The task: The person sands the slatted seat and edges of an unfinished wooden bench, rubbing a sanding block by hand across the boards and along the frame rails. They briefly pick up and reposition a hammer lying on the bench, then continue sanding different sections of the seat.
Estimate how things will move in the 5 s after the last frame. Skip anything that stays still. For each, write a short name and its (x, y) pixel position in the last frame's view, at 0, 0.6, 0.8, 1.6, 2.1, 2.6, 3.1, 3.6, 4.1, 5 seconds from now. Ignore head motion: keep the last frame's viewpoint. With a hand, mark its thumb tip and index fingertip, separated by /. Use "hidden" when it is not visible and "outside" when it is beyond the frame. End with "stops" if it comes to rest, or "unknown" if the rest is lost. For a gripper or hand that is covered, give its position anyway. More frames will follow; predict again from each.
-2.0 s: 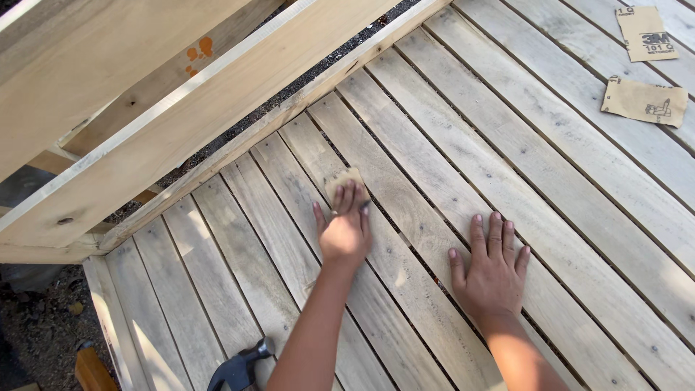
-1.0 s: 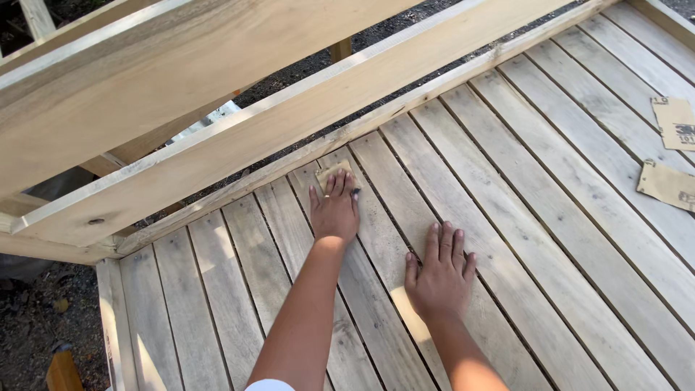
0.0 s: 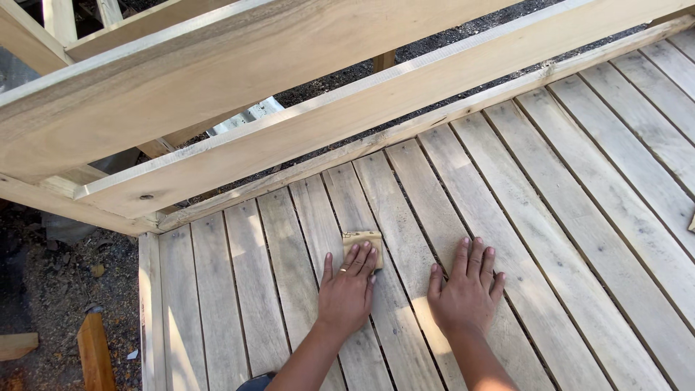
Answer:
tan piece of sandpaper: (363, 247) (298, 191) (309, 195) (348, 195) (333, 173) (348, 241) (387, 273) (344, 175) (365, 234) (423, 389)
left hand: (371, 269)/(372, 241) (305, 208)/(300, 187) (348, 193)/(338, 172) (375, 218)/(367, 196) (357, 192)/(352, 171) (374, 255)/(365, 237) (413, 294)/(403, 266) (376, 191)/(366, 171) (387, 259)/(383, 235) outside
right hand: (438, 266)/(468, 239) (438, 268)/(469, 240) (439, 267)/(470, 239) (440, 266)/(471, 239) (440, 267)/(471, 239) (440, 265)/(471, 236) (439, 263)/(470, 235) (439, 265)/(470, 237) (445, 266)/(468, 238) (531, 340)/(554, 305)

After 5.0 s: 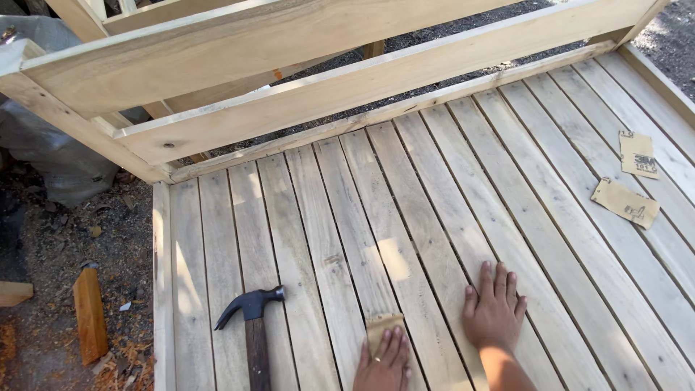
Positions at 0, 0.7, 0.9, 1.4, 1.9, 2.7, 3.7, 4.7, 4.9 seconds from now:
tan piece of sandpaper: (386, 330) (388, 260) (449, 383) (371, 181) (377, 242) (372, 251) (417, 292) (411, 229) (402, 186)
left hand: (410, 369)/(406, 338) (408, 294)/(408, 266) outside/(462, 388) (388, 204)/(389, 182) (374, 212)/(376, 185) (355, 207)/(359, 182) (358, 210)/(363, 183) stops
right hand: (471, 286)/(490, 260) (465, 293)/(484, 268) (467, 293)/(487, 267) (475, 309)/(492, 283) (466, 324)/(486, 299) (345, 257)/(375, 233) (400, 299)/(424, 284) (385, 226)/(391, 205) (387, 195)/(387, 172)

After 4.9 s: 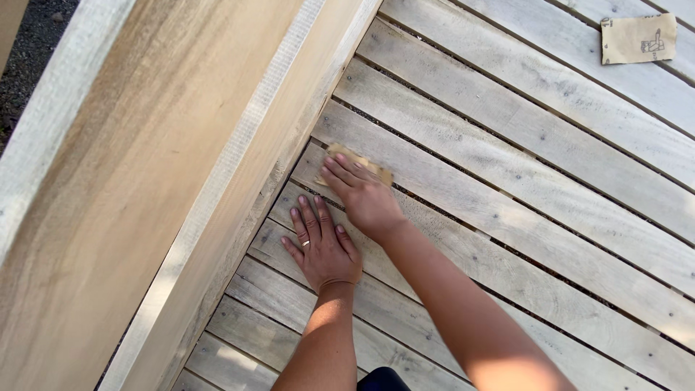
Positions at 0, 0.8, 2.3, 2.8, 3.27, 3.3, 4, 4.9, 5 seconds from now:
tan piece of sandpaper: (358, 168) (458, 261) (532, 287) (593, 320) (585, 309) (579, 305) (573, 307) (523, 291) (523, 291)
left hand: (339, 226)/(315, 196) (342, 225)/(315, 196) (330, 233)/(304, 201) (431, 251)/(412, 212) (443, 260)/(428, 220) (443, 261)/(428, 221) (439, 263)/(424, 223) stops
right hand: (355, 198)/(333, 171) (438, 267)/(413, 243) (520, 292)/(522, 270) (584, 330)/(574, 308) (562, 310)/(555, 287) (559, 309)/(551, 286) (544, 300)/(536, 283) (519, 291)/(517, 270) (515, 291)/(512, 273)

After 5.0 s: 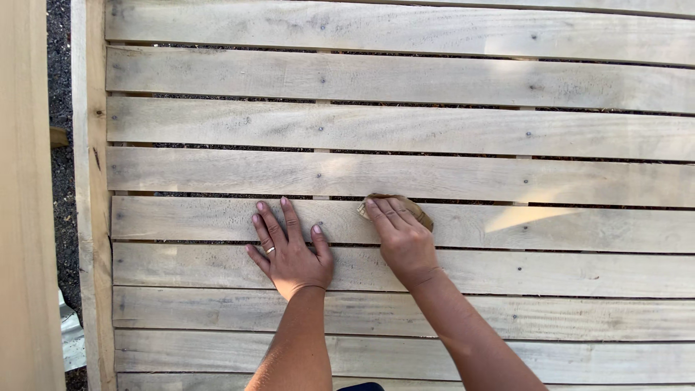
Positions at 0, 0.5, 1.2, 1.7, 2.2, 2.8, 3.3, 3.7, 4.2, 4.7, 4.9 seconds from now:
tan piece of sandpaper: (401, 212) (354, 214) (400, 218) (590, 252) (551, 238) (527, 229) (406, 171) (437, 148) (472, 126) (553, 245) (371, 228)
left hand: (315, 227)/(282, 198) (304, 230)/(279, 199) (304, 230)/(279, 198) (305, 229)/(279, 198) (303, 230)/(278, 197) (303, 230)/(278, 197) (305, 229)/(281, 196) (306, 230)/(282, 197) (307, 231)/(283, 199) (307, 225)/(284, 192) (300, 218)/(273, 189)
right hand: (390, 216)/(379, 202) (335, 241)/(335, 212) (381, 220)/(378, 208) (535, 235)/(547, 212) (509, 242)/(512, 217) (493, 233)/(493, 212) (392, 184)/(385, 157) (410, 161)/(411, 140) (437, 141)/(444, 114) (507, 231)/(517, 208) (370, 250)/(367, 225)

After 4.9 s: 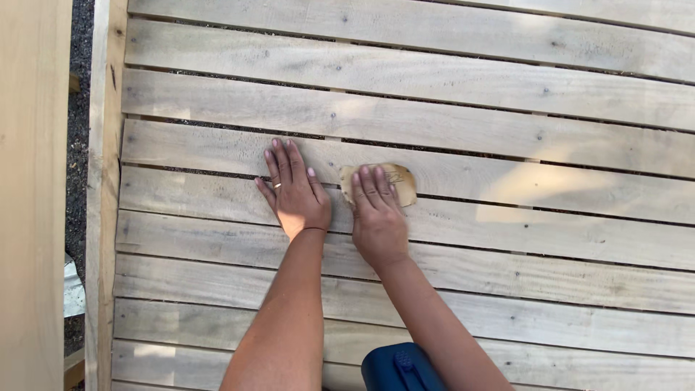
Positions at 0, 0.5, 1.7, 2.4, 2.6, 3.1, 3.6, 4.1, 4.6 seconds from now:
tan piece of sandpaper: (380, 185) (424, 223) (452, 230) (481, 277) stops
claw hammer with wooden handle: hidden (316, 385) (316, 385) outside outside outside outside outside (649, 377)
left hand: (309, 172)/(285, 139) (290, 245)/(255, 220) (285, 243)/(251, 216) (289, 234)/(245, 207) (337, 245)/(309, 207) (445, 287)/(453, 255) (442, 286)/(450, 258) (434, 284)/(441, 253) (434, 288)/(443, 268)
right hand: (376, 212)/(376, 185) (397, 229)/(406, 202) (433, 258)/(438, 230) outside/(374, 372) outside/(410, 387) outside outside outside outside

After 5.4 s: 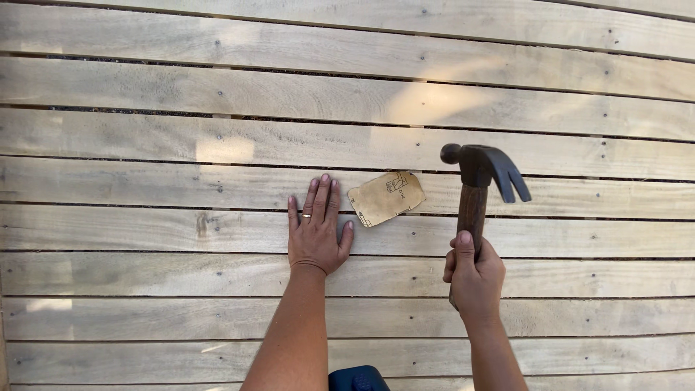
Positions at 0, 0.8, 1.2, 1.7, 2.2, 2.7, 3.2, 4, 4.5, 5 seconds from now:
tan piece of sandpaper: (387, 198) (387, 198) (387, 198) (387, 198) (387, 198) (378, 207) (339, 167) (285, 159) (330, 211) (389, 217)
claw hammer with wooden handle: (474, 204) (506, 127) (515, 78) (472, 109) (519, 191) (509, 197) stops
left hand: (348, 223)/(334, 182) (347, 224)/(334, 183) (345, 225)/(334, 182) (345, 227)/(333, 184) (342, 229)/(331, 186) (341, 232)/(329, 189) (350, 235)/(331, 194) (247, 179)/(227, 143) (249, 187)/(229, 151) (242, 188)/(223, 153)
right hand: (466, 234)/(454, 249) (474, 166)/(468, 173) (494, 130)/(479, 152) (464, 139)/(455, 166) (496, 219)/(515, 237) (376, 234)/(391, 186) (357, 181)/(359, 152) (330, 175)/(330, 145) (350, 224)/(345, 188) (379, 245)/(386, 216)

